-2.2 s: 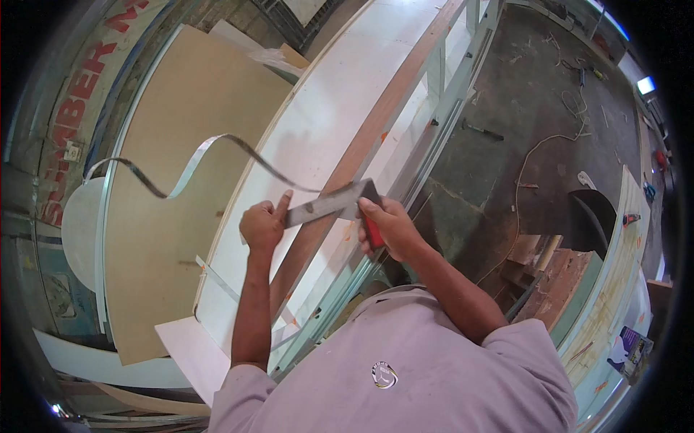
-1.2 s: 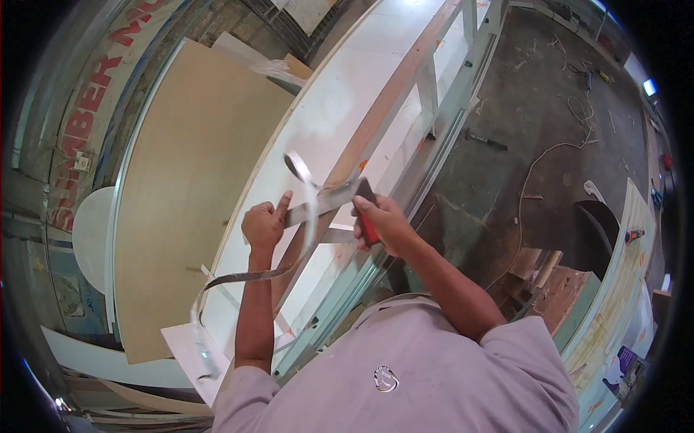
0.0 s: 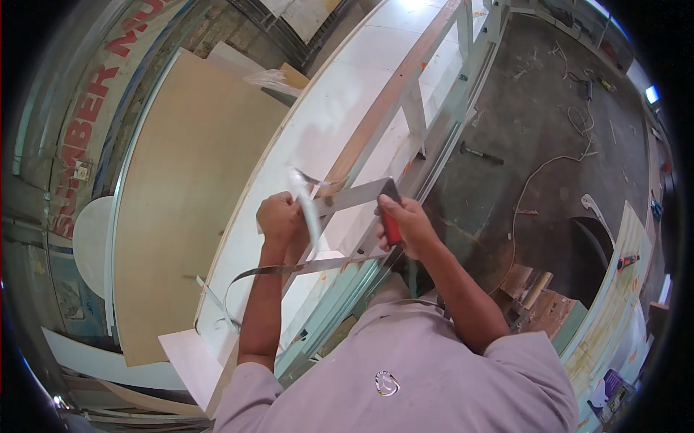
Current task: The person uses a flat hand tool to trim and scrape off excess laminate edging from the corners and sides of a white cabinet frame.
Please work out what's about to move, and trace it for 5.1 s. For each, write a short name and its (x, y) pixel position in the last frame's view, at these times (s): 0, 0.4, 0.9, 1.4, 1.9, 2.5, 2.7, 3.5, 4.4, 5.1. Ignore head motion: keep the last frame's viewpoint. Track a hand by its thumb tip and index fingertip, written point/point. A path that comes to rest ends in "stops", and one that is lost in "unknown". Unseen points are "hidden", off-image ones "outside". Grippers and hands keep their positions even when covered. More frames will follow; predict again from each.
steel try square with red handle: (358, 196) (372, 179) (362, 165) (382, 164) (372, 134) (397, 116) (392, 111) (426, 94) (417, 65) (430, 49)
long curled laminate edging strip: (320, 264) (311, 253) (325, 252) (354, 251) (355, 219) (404, 201) (387, 190) (447, 188) (454, 131) (476, 116)
left hand: (303, 187)/(284, 210) (316, 170)/(295, 194) (312, 166)/(294, 191) (325, 160)/(308, 183) (326, 139)/(307, 167) (348, 117)/(328, 144) (352, 109)/(334, 137) (373, 89)/(352, 114) (377, 66)/(358, 86) (393, 46)/(372, 65)
right hand: (379, 193)/(376, 209) (388, 178)/(386, 196) (388, 165)/(385, 181) (401, 153)/(398, 171) (400, 127)/(398, 144) (424, 105)/(422, 123) (424, 101)/(421, 118) (444, 79)/(443, 94) (445, 57)/(442, 72) (454, 43)/(453, 57)

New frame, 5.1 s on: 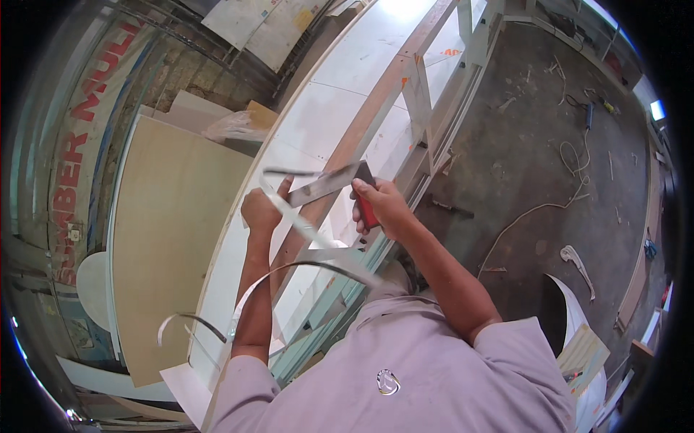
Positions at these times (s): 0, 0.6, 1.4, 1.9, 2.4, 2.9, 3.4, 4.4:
steel try square with red handle: (333, 183) (356, 163) (366, 140) (388, 136) (377, 119) (394, 109) (389, 96) (403, 80)
long curled laminate edging strip: (371, 281) (385, 289) (407, 255) (424, 233) (421, 251) (414, 239) (416, 228) (468, 181)
left hand: (291, 180)/(270, 209) (309, 161)/(290, 189) (325, 143)/(305, 169) (333, 133)/(312, 163) (331, 123)/(314, 152) (340, 111)/(319, 140) (347, 97)/(327, 124) (361, 77)/(340, 105)
right hand: (359, 181)/(358, 197) (381, 158)/(378, 175) (400, 132)/(397, 151) (409, 124)/(408, 141) (406, 111)/(403, 127) (417, 97)/(415, 114) (419, 85)/(417, 102) (428, 69)/(426, 83)

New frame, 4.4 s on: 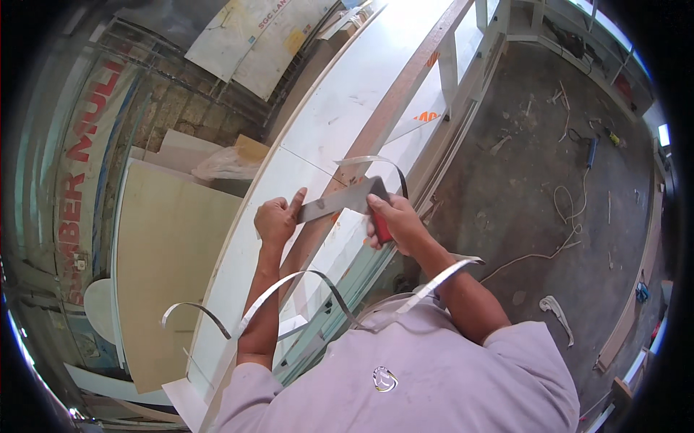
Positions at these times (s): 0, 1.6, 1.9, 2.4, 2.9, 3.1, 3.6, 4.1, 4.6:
steel try square with red handle: (347, 199) (462, 90) (481, 142) (502, 167) (359, 195) (353, 194) (347, 173) (372, 170) (372, 143)
long curled laminate edging strip: (390, 319) (167, 337) hidden hidden hidden hidden hidden hidden hidden
crinkled laminate edging strip: hidden hidden hidden hidden hidden hidden (345, 153) (344, 147) (356, 120)
left hand: (305, 193)/(286, 220) (144, 311)/(147, 313) (187, 255)/(196, 251) (185, 141)/(194, 137) (312, 184)/(304, 208) (309, 187)/(304, 212) (311, 168)/(302, 193) (330, 159)/(317, 185) (336, 134)/(323, 160)
right hand: (371, 195)/(368, 209) (514, 110)/(509, 121) (537, 187)/(523, 191) (559, 225)/(535, 222) (386, 189)/(382, 203) (376, 185)/(374, 200) (376, 171)/(375, 185) (396, 161)/(392, 176) (401, 137)/(399, 153)

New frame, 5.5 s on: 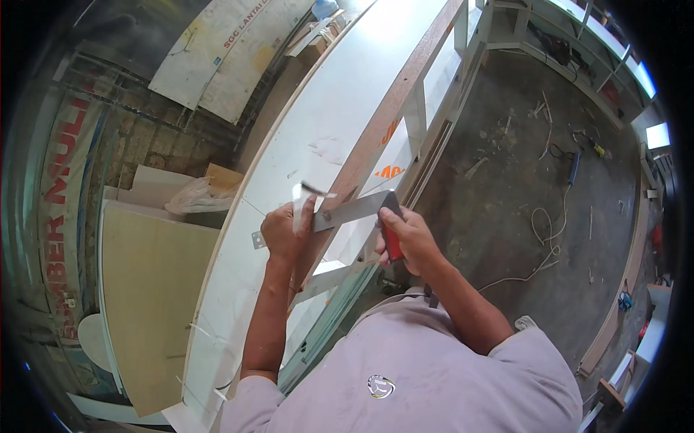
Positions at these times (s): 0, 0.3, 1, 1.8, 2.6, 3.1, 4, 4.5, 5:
steel try square with red handle: (352, 211) (354, 197) (370, 169) (391, 129) (392, 98) (420, 93) (412, 66) (442, 64) (426, 48)
crinkled laminate edging strip: (298, 195) (301, 184) (309, 165) (348, 164) (367, 159) (373, 140) (357, 86) (384, 78) (379, 73)
left hand: (307, 196)/(294, 219) (313, 186)/(299, 210) (327, 158)/(310, 184) (347, 120)/(332, 143) (357, 92)/(340, 118) (381, 84)/(364, 109) (382, 59)/(367, 80) (403, 54)/(390, 71) (395, 45)/(384, 62)
right hand: (379, 205)/(377, 220) (384, 191)/(381, 206) (401, 163)/(397, 179) (421, 121)/(417, 138) (426, 94)/(422, 109) (445, 85)/(442, 99) (443, 61)/(441, 75) (465, 57)/(462, 69) (456, 41)/(454, 54)

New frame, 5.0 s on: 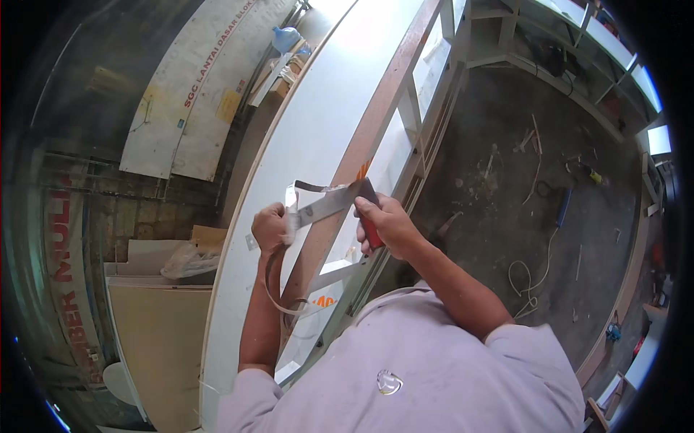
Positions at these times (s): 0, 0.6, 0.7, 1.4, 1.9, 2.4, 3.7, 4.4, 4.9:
steel try square with red handle: (331, 204) (364, 181) (346, 169) (359, 142) (377, 134) (387, 109) (404, 76) (410, 57) (415, 45)
crinkled laminate edging strip: (268, 284) (313, 251) (309, 249) (356, 228) (385, 212) (389, 190) (391, 138) (401, 122) (395, 91)
left hand: (298, 199)/(291, 220) (321, 175)/(312, 198) (312, 165)/(303, 189) (325, 139)/(312, 167) (341, 127)/(326, 157) (352, 102)/(337, 130) (365, 73)/(355, 97) (375, 53)/(364, 76) (383, 43)/(372, 64)
right hand: (364, 201)/(362, 216) (390, 173)/(387, 189) (380, 162)/(378, 179) (393, 136)/(392, 153) (410, 122)/(407, 139) (420, 97)/(417, 115) (431, 65)/(429, 79) (436, 47)/(435, 60) (442, 36)/(441, 48)

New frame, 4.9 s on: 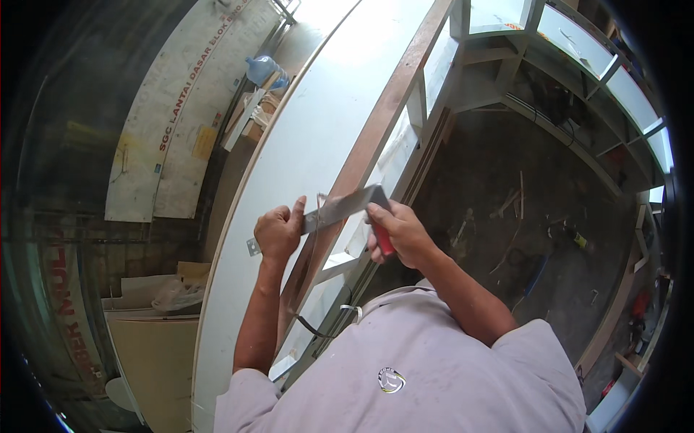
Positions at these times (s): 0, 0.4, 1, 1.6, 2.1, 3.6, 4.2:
steel try square with red handle: (342, 209) (360, 196) (360, 160) (377, 126) (398, 116) (417, 66) (430, 56)
crinkled laminate edging strip: (295, 310) (305, 288) (338, 233) (373, 182) (383, 159) (398, 101) (415, 99)
left hand: (306, 199)/(293, 227) (316, 188)/(304, 214) (322, 153)/(311, 183) (340, 123)/(326, 152) (357, 108)/(340, 135) (379, 61)/(363, 85) (393, 51)/(380, 74)
right hand: (376, 205)/(373, 220) (394, 189)/(390, 206) (395, 153)/(391, 171) (414, 120)/(410, 138) (432, 107)/(427, 124) (446, 56)/(444, 71) (456, 47)/(456, 61)

